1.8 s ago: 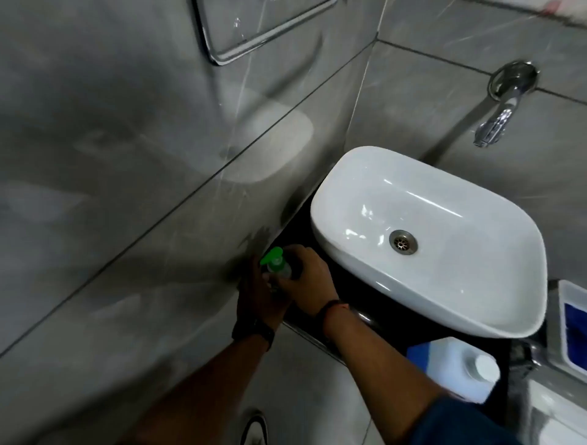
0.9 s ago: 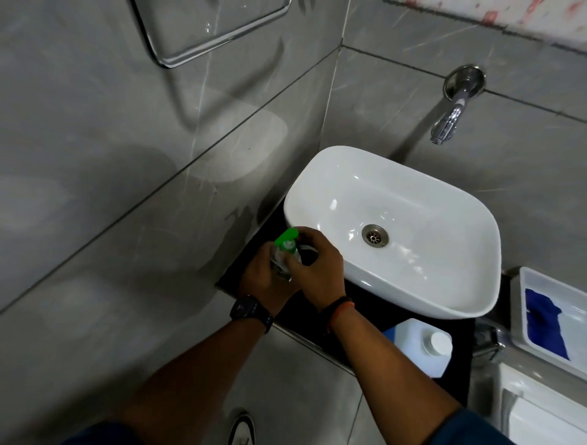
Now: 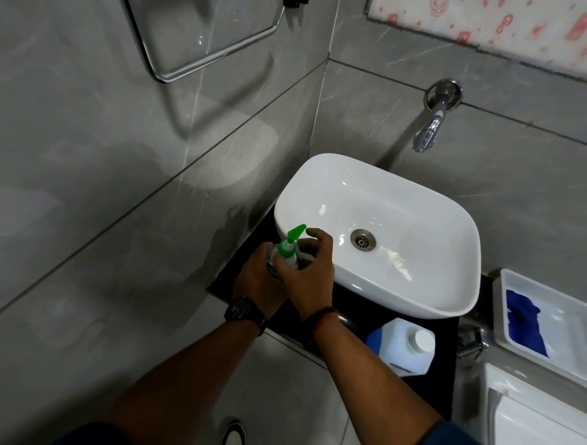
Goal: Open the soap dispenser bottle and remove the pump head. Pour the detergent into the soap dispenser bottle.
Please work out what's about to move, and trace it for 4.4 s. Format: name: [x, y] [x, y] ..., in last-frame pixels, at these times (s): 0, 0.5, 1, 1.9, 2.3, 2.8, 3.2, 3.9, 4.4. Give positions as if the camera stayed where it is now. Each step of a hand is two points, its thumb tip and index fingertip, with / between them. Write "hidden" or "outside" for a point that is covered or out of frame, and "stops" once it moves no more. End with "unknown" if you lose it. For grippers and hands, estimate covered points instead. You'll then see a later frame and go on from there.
clear soap dispenser bottle: [281, 264] [282, 261] [280, 262] [252, 271] [246, 277] stops
green pump head: [289, 244] [291, 242] [301, 230] [294, 290] [288, 297] stops
left hand: [292, 267]/[280, 254] [295, 261]/[285, 248] [297, 267]/[282, 250] [276, 284]/[243, 253] [270, 290]/[235, 257] [278, 266]/[239, 228] [419, 330]/[402, 284] [435, 352]/[433, 321] [439, 370]/[432, 308]
right hand: [274, 252]/[305, 231] [276, 250]/[301, 236] [288, 233]/[301, 225] [294, 298]/[299, 287] [285, 307]/[294, 291] [305, 261]/[325, 236] [451, 316]/[467, 304] [387, 365]/[414, 330] [391, 360]/[412, 323]

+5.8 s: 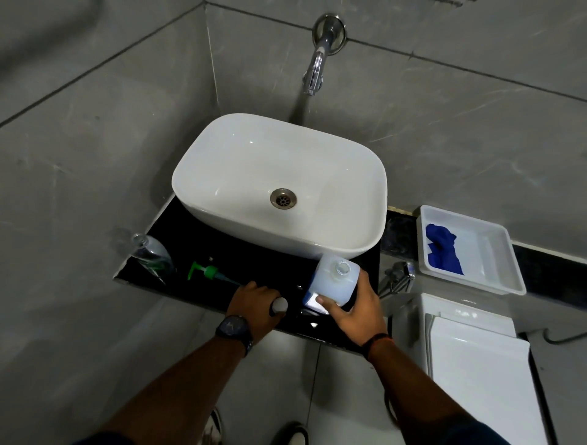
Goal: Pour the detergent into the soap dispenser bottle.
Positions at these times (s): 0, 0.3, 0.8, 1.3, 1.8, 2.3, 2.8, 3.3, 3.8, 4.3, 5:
clear soap dispenser bottle: [153, 256] [153, 256] [148, 257] [146, 245] [229, 231] [266, 245] [267, 239] [269, 243] [267, 241] stops
blue detergent bottle: [332, 284] [331, 284] [329, 284] [314, 282] [316, 232] [341, 253] [344, 250] [347, 250] [346, 245] [342, 243] [342, 242]
left hand: [285, 310]/[275, 300] [269, 296]/[246, 273] [180, 267]/[116, 261] [174, 246]/[130, 229] [252, 248]/[213, 205] [284, 263]/[253, 215] [286, 250]/[254, 207] [286, 260]/[259, 216] [284, 259]/[257, 214] [281, 258]/[252, 212] [280, 261]/[252, 216]
right hand: [317, 299]/[342, 266] [315, 302]/[341, 268] [312, 302]/[338, 272] [298, 298]/[324, 264] [300, 246]/[325, 200] [330, 272]/[340, 208] [330, 269]/[336, 203] [335, 270]/[336, 203] [334, 267]/[332, 202] [330, 264]/[328, 200] [330, 265]/[325, 199]

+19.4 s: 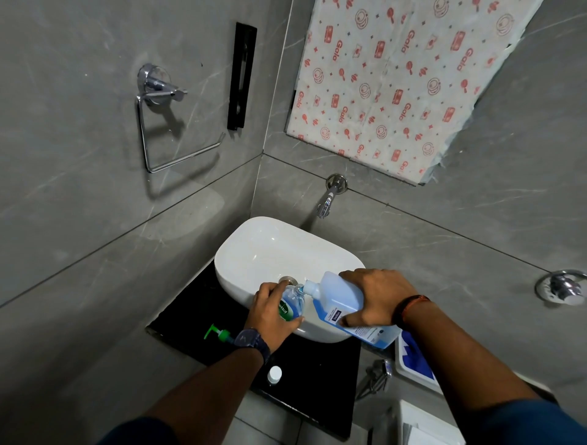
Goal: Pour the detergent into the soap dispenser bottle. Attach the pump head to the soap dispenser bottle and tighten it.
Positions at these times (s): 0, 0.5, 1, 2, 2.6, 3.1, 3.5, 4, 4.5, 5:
clear soap dispenser bottle: [291, 305] [291, 304] [290, 305] [289, 304] [290, 305] [271, 294] [210, 300] [189, 310] stops
blue detergent bottle: [347, 308] [347, 309] [346, 310] [347, 309] [348, 310] [326, 312] [309, 343] [309, 351] stops
left hand: [302, 322]/[289, 281] [302, 322]/[289, 282] [301, 322]/[287, 282] [301, 323]/[287, 282] [303, 324]/[290, 283] [284, 311]/[262, 276] [226, 314]/[203, 288] [207, 318]/[185, 297] stops
right hand: [339, 320]/[339, 282] [339, 322]/[340, 282] [337, 323]/[339, 283] [338, 323]/[339, 283] [340, 323]/[342, 285] [318, 324]/[330, 290] [301, 360]/[316, 329] [298, 366]/[316, 335] [262, 386]/[284, 396] [222, 342]/[225, 332]

